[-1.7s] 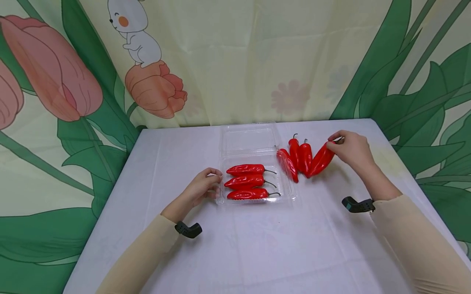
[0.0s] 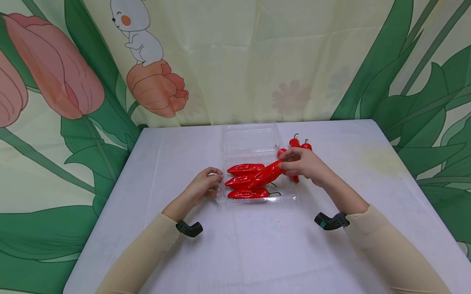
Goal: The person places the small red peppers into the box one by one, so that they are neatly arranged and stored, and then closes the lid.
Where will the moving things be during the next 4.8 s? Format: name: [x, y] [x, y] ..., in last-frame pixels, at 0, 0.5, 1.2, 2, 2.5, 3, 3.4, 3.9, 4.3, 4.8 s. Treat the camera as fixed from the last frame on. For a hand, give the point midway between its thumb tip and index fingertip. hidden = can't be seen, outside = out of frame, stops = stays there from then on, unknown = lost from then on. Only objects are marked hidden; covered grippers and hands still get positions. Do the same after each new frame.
red pepper: [266, 176] [258, 183] [249, 189] stops
red pepper: [306, 149] [306, 149] [306, 149] [306, 149] [306, 149] [306, 149] [306, 149] [306, 149] [310, 161] [313, 162]
right hand: [282, 163] [272, 172] [266, 183] [263, 183] [271, 173] [295, 157] [316, 150] stops

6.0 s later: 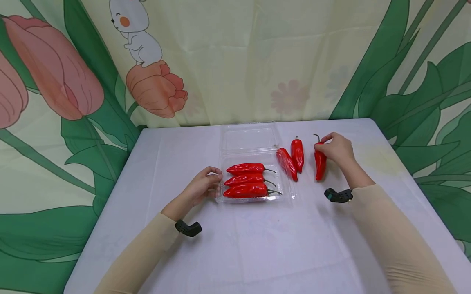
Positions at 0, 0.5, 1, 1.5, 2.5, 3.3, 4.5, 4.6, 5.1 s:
red pepper: [320, 161] [311, 150] [292, 149] [272, 159] [250, 171] [245, 179] stops
right hand: [324, 145] [324, 132] [307, 134] [286, 147] [263, 163] [260, 168] [272, 156] [273, 155] [282, 148]

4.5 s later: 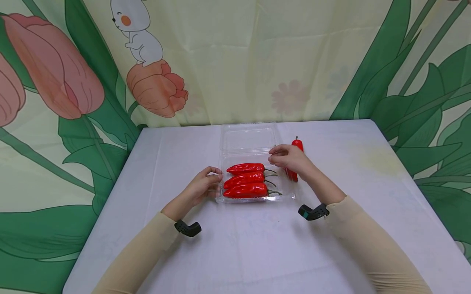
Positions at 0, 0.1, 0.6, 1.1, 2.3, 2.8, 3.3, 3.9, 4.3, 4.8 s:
red pepper: [297, 146] [297, 146] [297, 146] [297, 155] [297, 155] [303, 155] [308, 153] [308, 148] [306, 138] [301, 130]
right hand: [272, 157] [274, 156] [283, 149] [298, 142] [305, 144] [306, 148] [308, 145] [309, 137] [309, 127] [307, 121]

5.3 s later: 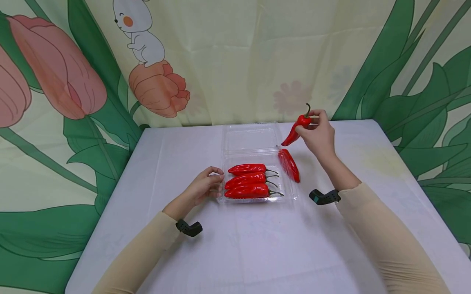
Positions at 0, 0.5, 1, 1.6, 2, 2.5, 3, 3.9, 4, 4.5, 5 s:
red pepper: [296, 131] [280, 140] [264, 152] [256, 160] [250, 165] stops
right hand: [307, 121] [296, 128] [280, 140] [270, 150] [267, 153] [260, 158] [265, 152] [292, 143] [293, 146] [292, 155] [295, 157]

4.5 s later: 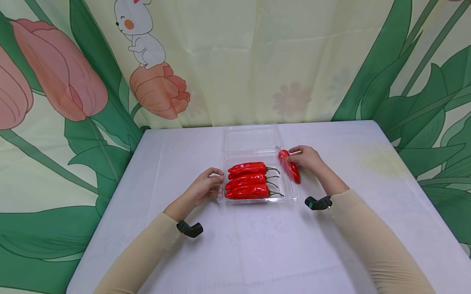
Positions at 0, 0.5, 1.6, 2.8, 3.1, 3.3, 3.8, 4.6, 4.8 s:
red pepper: [290, 167] [292, 167] [296, 158] [280, 176] stops
left hand: [226, 176] [226, 176] [226, 176] [226, 176] [226, 176] [227, 176] [226, 176] [224, 173] [223, 166]
right hand: [292, 156] [295, 158] [302, 147] [284, 162] [286, 162] [287, 163] [292, 159] [296, 154] [294, 151]

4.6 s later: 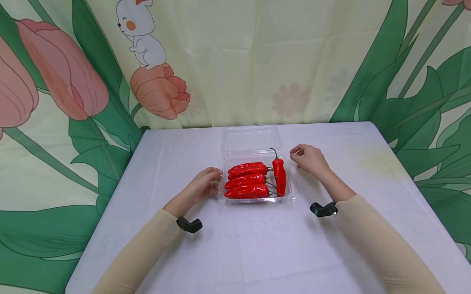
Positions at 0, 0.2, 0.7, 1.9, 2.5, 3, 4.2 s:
left hand: [224, 172] [223, 166] [222, 152] stops
right hand: [294, 155] [293, 151] [288, 146] [287, 143] [290, 147] [292, 154] unknown

